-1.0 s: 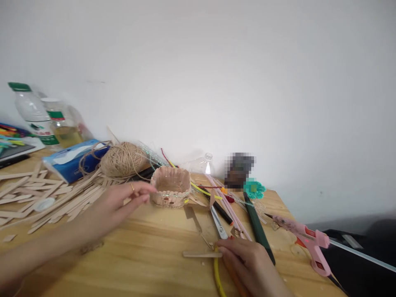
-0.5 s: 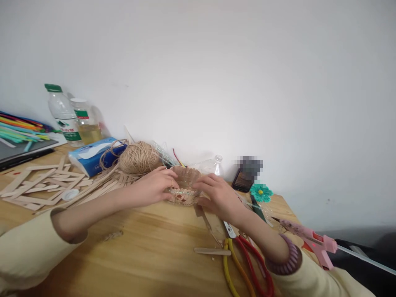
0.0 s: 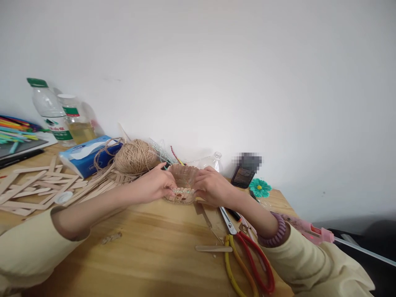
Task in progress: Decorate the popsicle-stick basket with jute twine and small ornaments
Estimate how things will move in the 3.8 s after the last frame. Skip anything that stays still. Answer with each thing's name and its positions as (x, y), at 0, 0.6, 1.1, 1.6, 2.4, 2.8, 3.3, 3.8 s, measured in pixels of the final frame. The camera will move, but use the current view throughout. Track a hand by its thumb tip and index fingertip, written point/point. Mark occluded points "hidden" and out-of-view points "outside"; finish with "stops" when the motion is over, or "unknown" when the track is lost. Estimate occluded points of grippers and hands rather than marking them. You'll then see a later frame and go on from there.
popsicle-stick basket: (183, 184) (180, 185) (187, 195) (195, 191) (196, 188) (195, 190) (191, 189) (195, 190)
left hand: (173, 193)/(174, 197) (158, 179)/(172, 191) (166, 187)/(169, 198) (174, 197)/(176, 196) (177, 196)/(178, 197) (175, 196)/(176, 200) (190, 190)/(193, 181) (182, 180)/(181, 158)
right hand: (194, 194)/(198, 197) (193, 193)/(187, 194) (226, 170)/(219, 171) (201, 211)/(221, 169) (226, 202)/(222, 197) (235, 187)/(232, 197) (193, 213)/(217, 178) (194, 205)/(212, 174)

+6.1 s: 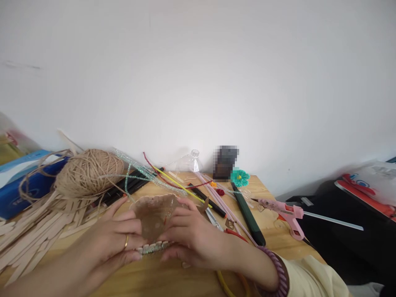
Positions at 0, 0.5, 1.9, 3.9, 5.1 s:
popsicle-stick basket: (155, 223) (156, 220) (167, 216) (147, 198) (147, 198)
small brown cardboard strip: hidden hidden hidden (202, 216) (209, 204)
right hand: (159, 261)/(158, 244) (160, 248)/(157, 245) (178, 211)/(183, 231) (242, 263)/(238, 273) (219, 198)/(219, 200)

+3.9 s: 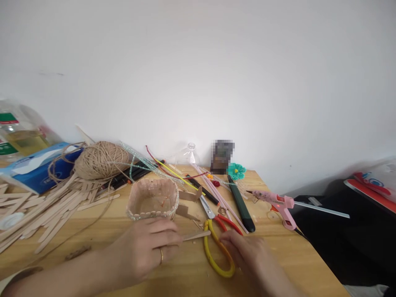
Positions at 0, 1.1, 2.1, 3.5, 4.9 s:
red and yellow paper dagger: hidden hidden (331, 162) hidden (154, 168)
small brown cardboard strip: (191, 196) (196, 184) (223, 165) hidden hidden
left hand: (172, 249)/(181, 251) (193, 190)/(189, 205) (168, 210)/(162, 218) (166, 210)/(167, 216) (177, 178)/(172, 172)
right hand: (225, 238)/(222, 248) (201, 176)/(204, 180) (217, 164)/(219, 161) unknown

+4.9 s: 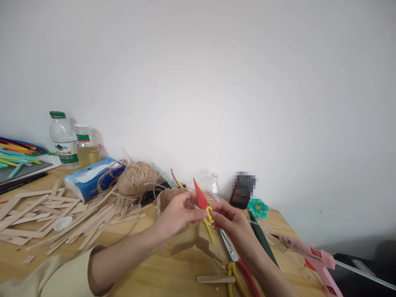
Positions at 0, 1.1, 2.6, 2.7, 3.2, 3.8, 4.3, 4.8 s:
red and yellow paper dagger: (204, 202) (208, 205) (207, 211) (207, 211) (206, 217) (204, 227) (202, 230) (211, 230)
left hand: (212, 211)/(204, 203) (206, 212)/(208, 204) (206, 207)/(208, 206) (205, 208)/(208, 207) (206, 209)/(206, 207) (204, 207)/(200, 212) (203, 205)/(196, 212) (209, 207)/(211, 214)
right hand: (208, 211)/(206, 212) (215, 212)/(212, 211) (204, 218)/(200, 215) (205, 216)/(200, 213) (206, 217)/(198, 212) (201, 221)/(197, 229) (198, 230)/(198, 238) (208, 219)/(200, 232)

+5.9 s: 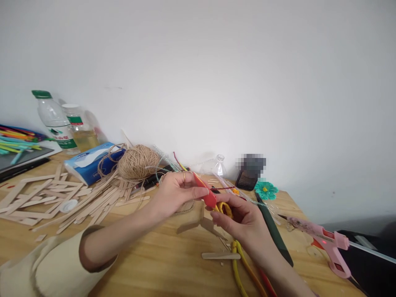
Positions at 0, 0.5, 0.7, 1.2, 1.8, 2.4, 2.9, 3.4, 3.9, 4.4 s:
red and yellow paper dagger: (213, 203) (208, 196) (219, 191) (208, 192) (209, 186) (209, 176) (202, 187) (194, 175) (193, 176) (190, 175)
left hand: (211, 190)/(209, 191) (207, 180)/(206, 185) (215, 196)/(213, 185) (215, 201)/(216, 193) (213, 195)/(213, 188) (211, 184)/(209, 180) (214, 192)/(210, 197) (203, 177)/(200, 195) (212, 195)/(206, 199) (211, 189)/(204, 197)
right hand: (209, 211)/(207, 202) (218, 200)/(212, 196) (219, 198)/(217, 196) (217, 202)/(212, 195) (214, 205)/(213, 197) (215, 207)/(225, 204) (207, 208)/(209, 216) (205, 226)/(206, 228) (205, 222)/(205, 221) (213, 216)/(213, 224)

